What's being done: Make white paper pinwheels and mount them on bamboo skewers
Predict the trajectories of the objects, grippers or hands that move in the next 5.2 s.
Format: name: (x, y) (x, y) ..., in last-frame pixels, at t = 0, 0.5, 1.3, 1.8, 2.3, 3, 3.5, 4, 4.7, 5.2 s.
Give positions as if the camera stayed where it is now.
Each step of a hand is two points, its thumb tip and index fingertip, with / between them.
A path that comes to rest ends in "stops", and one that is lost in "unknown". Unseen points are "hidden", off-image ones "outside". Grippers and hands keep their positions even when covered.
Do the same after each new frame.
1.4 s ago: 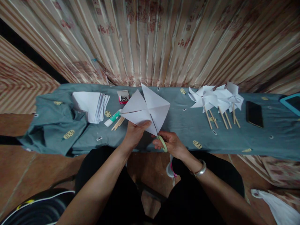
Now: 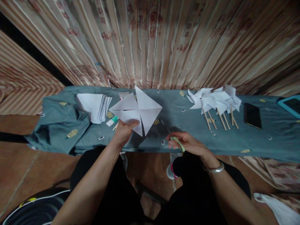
white paper square with diagonal slits: (138, 110) (156, 132) (139, 113) (143, 113) (143, 114) (143, 113) (147, 115) (147, 115) (148, 116) (149, 117)
scissors with light green handles: (172, 136) (179, 123) (168, 134) (161, 139) (160, 139) (159, 139) (161, 140) stops
left hand: (142, 122)/(137, 115) (152, 136)/(151, 131) (140, 116)/(137, 111) (141, 116)/(141, 111) (142, 117)/(141, 113) (144, 118)/(141, 110) (149, 125)/(145, 116) (150, 125)/(145, 117) (151, 127)/(147, 120) (153, 129)/(150, 125)
right hand: (168, 143)/(167, 141) (169, 131)/(170, 127) (163, 137)/(159, 138) (158, 148)/(156, 149) (158, 149)/(156, 149) (156, 151)/(155, 148) (156, 149)/(156, 147) (155, 149)/(156, 146) stops

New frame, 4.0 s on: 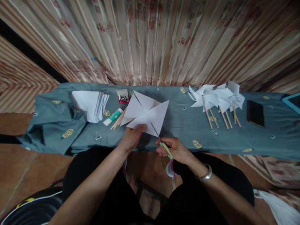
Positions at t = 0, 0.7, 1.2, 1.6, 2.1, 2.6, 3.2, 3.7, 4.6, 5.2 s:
white paper square with diagonal slits: (146, 114) (147, 115) (149, 115) (150, 117) (151, 118) stops
scissors with light green handles: (160, 141) (161, 140) (161, 139) (162, 138) (163, 139) (163, 138) (187, 122) (186, 117) (188, 120) (188, 120)
green and white glue stick: (114, 116) (114, 116) (114, 116) (114, 116) (114, 116) (114, 116) (114, 116) (112, 118) (153, 130) (168, 117)
white glue stick cap: (107, 122) (107, 122) (107, 122) (107, 122) (107, 122) (107, 122) (107, 122) (105, 124) (144, 142) (123, 121)
left hand: (149, 125)/(144, 116) (151, 127)/(146, 119) (152, 129)/(149, 124) (153, 130)/(150, 122) (153, 131)/(151, 123) (153, 130)/(151, 122) (159, 125)/(157, 120) (112, 127)/(111, 120) (150, 137)/(154, 138) (127, 125)/(127, 119)
right hand: (155, 151)/(156, 147) (155, 150)/(156, 145) (155, 150)/(156, 144) (155, 148)/(156, 144) (155, 148)/(156, 145) (154, 147)/(156, 145) (190, 128)/(193, 122) (187, 124)/(194, 116) (152, 133)/(149, 130) (169, 115)/(167, 118)

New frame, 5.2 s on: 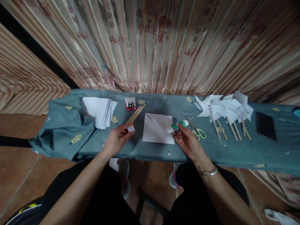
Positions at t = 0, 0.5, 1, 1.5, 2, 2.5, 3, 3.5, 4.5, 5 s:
green and white glue stick: (177, 127) (174, 128) (174, 125) (171, 121) (170, 121) (168, 123) (165, 127) (167, 126) (164, 130) (164, 130)
white glue stick cap: (131, 129) (118, 122) (111, 126) stops
left hand: (135, 133)/(135, 127) (118, 125)/(118, 114) (140, 130)/(146, 123) (157, 141)/(160, 132) (158, 143)/(160, 133) (157, 143)/(161, 134) (157, 143)/(161, 132) (158, 144)/(161, 133) stops
right hand: (178, 125)/(176, 128) (175, 125)/(176, 129) (176, 121)/(176, 125) (166, 121)/(168, 123) (165, 122)/(167, 124) (163, 125)/(166, 121) (161, 130)/(161, 124) (162, 128)/(163, 122) (162, 133)/(159, 126) (161, 133)/(157, 127)

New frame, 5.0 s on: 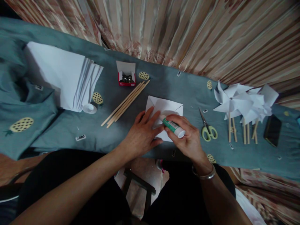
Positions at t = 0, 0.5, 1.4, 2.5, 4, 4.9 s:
green and white glue stick: (173, 126) (175, 128) (178, 128) (177, 125) (178, 128) (197, 119)
left hand: (160, 141)/(164, 127) (161, 142)/(165, 127) (161, 141)/(166, 127) (162, 141)/(166, 127) (162, 142)/(166, 128) (97, 106)/(94, 93)
right hand: (167, 129)/(165, 121) (169, 130)/(167, 122) (171, 130)/(170, 122) (171, 126)/(170, 118) (172, 130)/(170, 121) (199, 118)/(192, 117)

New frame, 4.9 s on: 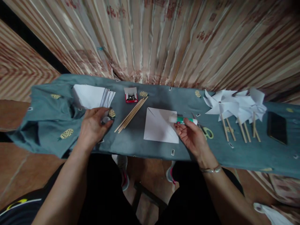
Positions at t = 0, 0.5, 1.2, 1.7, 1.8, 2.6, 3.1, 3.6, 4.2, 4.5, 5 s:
green and white glue stick: (183, 120) (180, 122) (172, 130) (170, 131) (169, 131) (153, 125) (117, 117) stops
white glue stick cap: (106, 119) (126, 117) (153, 130) (149, 134) (149, 135) (139, 130) (108, 123) stops
left hand: (113, 118)/(111, 109) (130, 120)/(130, 113) (154, 134)/(155, 128) (157, 136)/(158, 130) (157, 136)/(158, 130) (146, 131)/(144, 124) (113, 122)/(112, 117) (162, 145)/(164, 137) (162, 144)/(162, 146) (160, 148)/(160, 150) (161, 149)/(168, 143)
right hand: (184, 119)/(181, 120) (182, 120)/(180, 122) (173, 131)/(172, 127) (170, 132)/(170, 128) (169, 132)/(169, 129) (168, 134)/(164, 129) (179, 141)/(171, 133) (183, 139)/(172, 131) (179, 142)/(173, 135) (172, 147)/(171, 145) (169, 140)/(167, 141)

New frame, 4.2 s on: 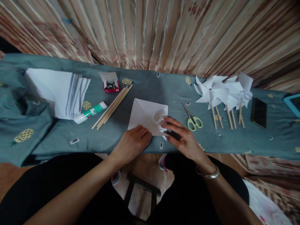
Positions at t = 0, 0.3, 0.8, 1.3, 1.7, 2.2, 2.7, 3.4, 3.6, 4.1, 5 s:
left hand: (149, 138)/(148, 140) (146, 144)/(147, 145) (147, 144)/(155, 138) (147, 142)/(152, 139) stops
right hand: (167, 135)/(160, 128) (160, 141)/(158, 139) (156, 134)/(155, 134) (154, 132)/(153, 133) (154, 131)/(153, 133) (154, 131)/(152, 133) (154, 132)/(152, 132) (154, 132)/(148, 127) (154, 132)/(148, 127) (153, 131)/(146, 127) (163, 120)/(157, 108)

